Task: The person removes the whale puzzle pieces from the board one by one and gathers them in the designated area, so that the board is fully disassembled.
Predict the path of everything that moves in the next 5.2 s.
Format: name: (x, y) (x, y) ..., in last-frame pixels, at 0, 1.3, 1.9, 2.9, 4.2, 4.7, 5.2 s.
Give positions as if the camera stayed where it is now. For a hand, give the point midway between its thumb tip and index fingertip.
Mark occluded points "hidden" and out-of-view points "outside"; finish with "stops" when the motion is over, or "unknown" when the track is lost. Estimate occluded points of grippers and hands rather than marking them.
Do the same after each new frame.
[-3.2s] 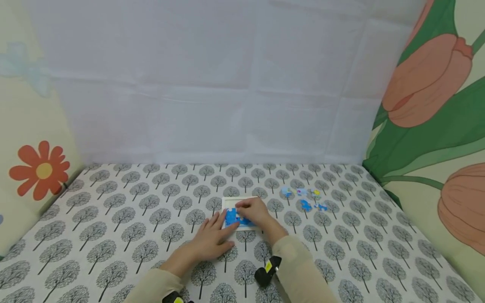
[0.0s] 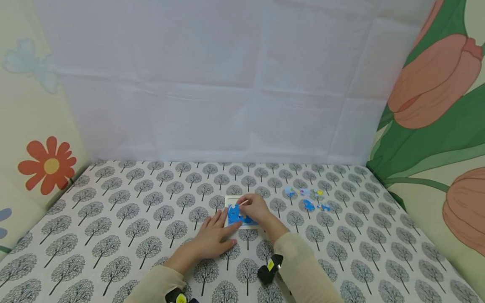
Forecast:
blue puzzle piece: (234, 210) (239, 205) (252, 202) (281, 200) (293, 202) stops
right hand: (223, 205) (229, 199) (241, 197) (269, 194) (281, 198) stops

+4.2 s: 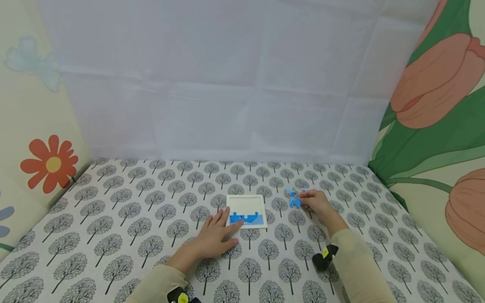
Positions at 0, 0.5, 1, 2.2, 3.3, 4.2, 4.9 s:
right hand: (283, 197) (282, 197) (282, 196) (282, 194) (252, 203) (244, 216) (243, 217)

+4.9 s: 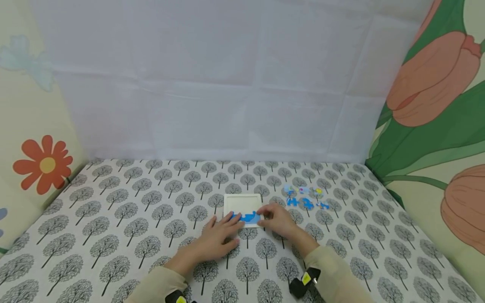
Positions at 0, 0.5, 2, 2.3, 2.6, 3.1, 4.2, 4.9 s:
light blue corner puzzle piece: (256, 218) (256, 218) (256, 217) (256, 216) (256, 216) (257, 215) (283, 208) (314, 210)
right hand: (241, 216) (241, 217) (242, 216) (243, 214) (243, 213) (244, 211) (271, 204) (301, 205)

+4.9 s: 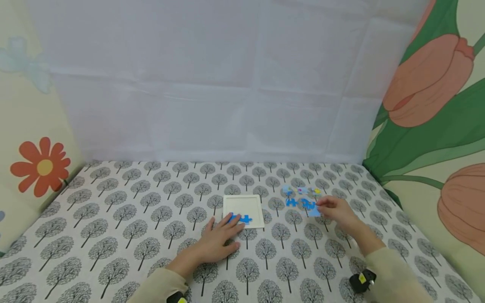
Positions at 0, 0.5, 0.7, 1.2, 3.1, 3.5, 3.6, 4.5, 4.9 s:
light blue corner puzzle piece: (313, 210) (329, 211) (331, 212) (331, 219) stops
right hand: (300, 205) (315, 206) (317, 208) (316, 212) (303, 200) (286, 197) (281, 198) (242, 203) (233, 209)

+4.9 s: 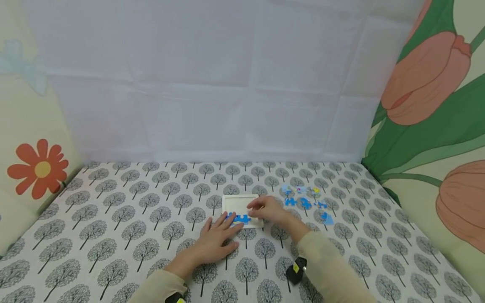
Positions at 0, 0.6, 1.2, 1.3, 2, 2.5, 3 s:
right hand: (232, 209) (230, 216) (229, 220) (230, 220) (229, 218) (230, 215) (233, 212)

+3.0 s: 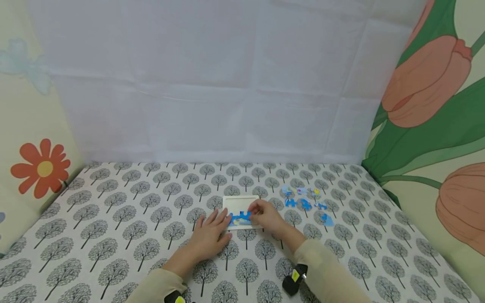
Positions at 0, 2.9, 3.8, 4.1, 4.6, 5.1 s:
blue edge puzzle piece: (244, 218) (311, 218) stops
right hand: (234, 213) (299, 211) (298, 211) (297, 209) (285, 201) (252, 198)

